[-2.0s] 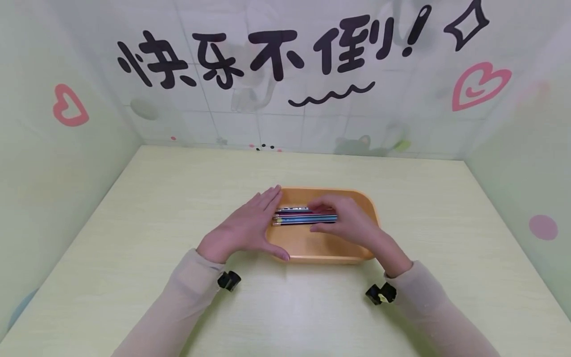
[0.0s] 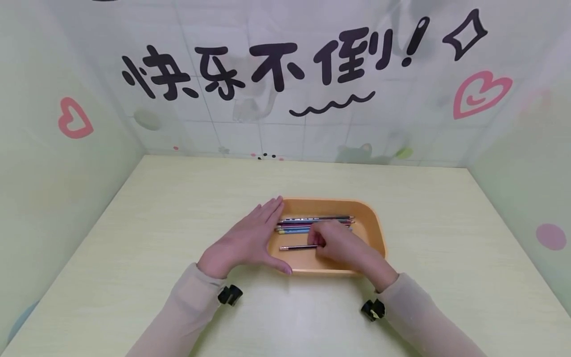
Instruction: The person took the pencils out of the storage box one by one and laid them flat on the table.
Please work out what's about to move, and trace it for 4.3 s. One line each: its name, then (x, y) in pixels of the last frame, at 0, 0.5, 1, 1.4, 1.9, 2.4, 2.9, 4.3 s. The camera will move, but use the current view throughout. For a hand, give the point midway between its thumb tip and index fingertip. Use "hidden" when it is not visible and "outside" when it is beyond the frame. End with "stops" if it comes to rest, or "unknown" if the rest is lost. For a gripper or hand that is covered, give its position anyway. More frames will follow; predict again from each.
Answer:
black pencil with white eraser: (316, 246) (314, 243) (320, 241) (331, 236) (349, 230) (377, 224) (406, 224) (425, 215)
right hand: (307, 247) (304, 245) (306, 242) (315, 236) (333, 229) (362, 225) (386, 222) (408, 217)

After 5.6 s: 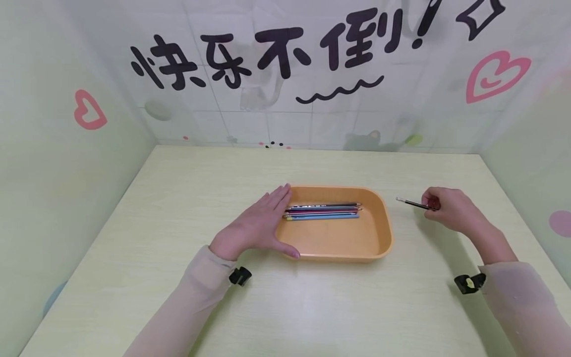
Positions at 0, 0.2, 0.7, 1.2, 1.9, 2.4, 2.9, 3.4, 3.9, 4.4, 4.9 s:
right hand: (417, 210) (418, 213) (417, 216) (417, 219) (416, 218) (416, 218) (411, 217) (402, 212) (393, 209) (382, 209) (370, 210)

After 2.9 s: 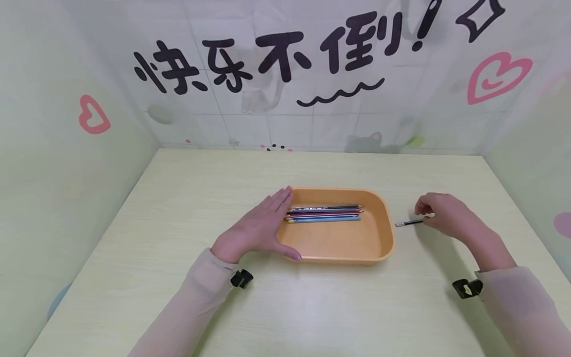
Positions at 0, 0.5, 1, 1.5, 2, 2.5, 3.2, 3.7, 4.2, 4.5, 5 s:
right hand: (413, 219) (403, 214) (394, 211) (383, 211) (372, 212) (358, 216) (342, 218) (331, 222) (324, 224) (321, 227) (318, 228)

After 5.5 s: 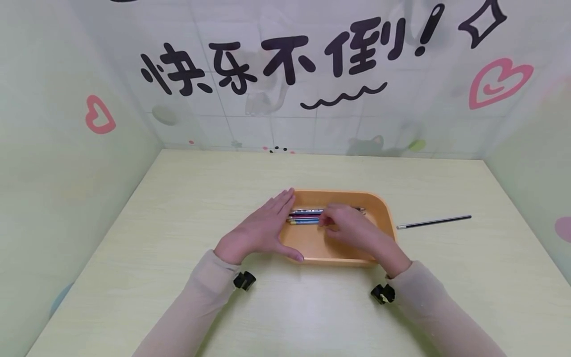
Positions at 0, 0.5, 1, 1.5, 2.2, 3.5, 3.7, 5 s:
blue pencil with yellow eraser: (321, 222) (321, 222) (324, 223) (326, 224) (332, 235) (337, 237) (340, 238) (405, 230)
right hand: (317, 229) (314, 230) (309, 226) (310, 227) (316, 238) (321, 240) (323, 241) (384, 235)

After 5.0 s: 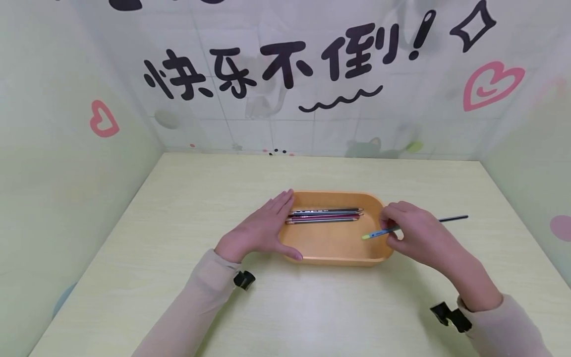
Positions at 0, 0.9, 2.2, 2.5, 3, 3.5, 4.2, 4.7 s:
blue pencil with yellow eraser: (400, 227) (425, 227) (433, 229) stops
right hand: (380, 233) (407, 232) (413, 232) stops

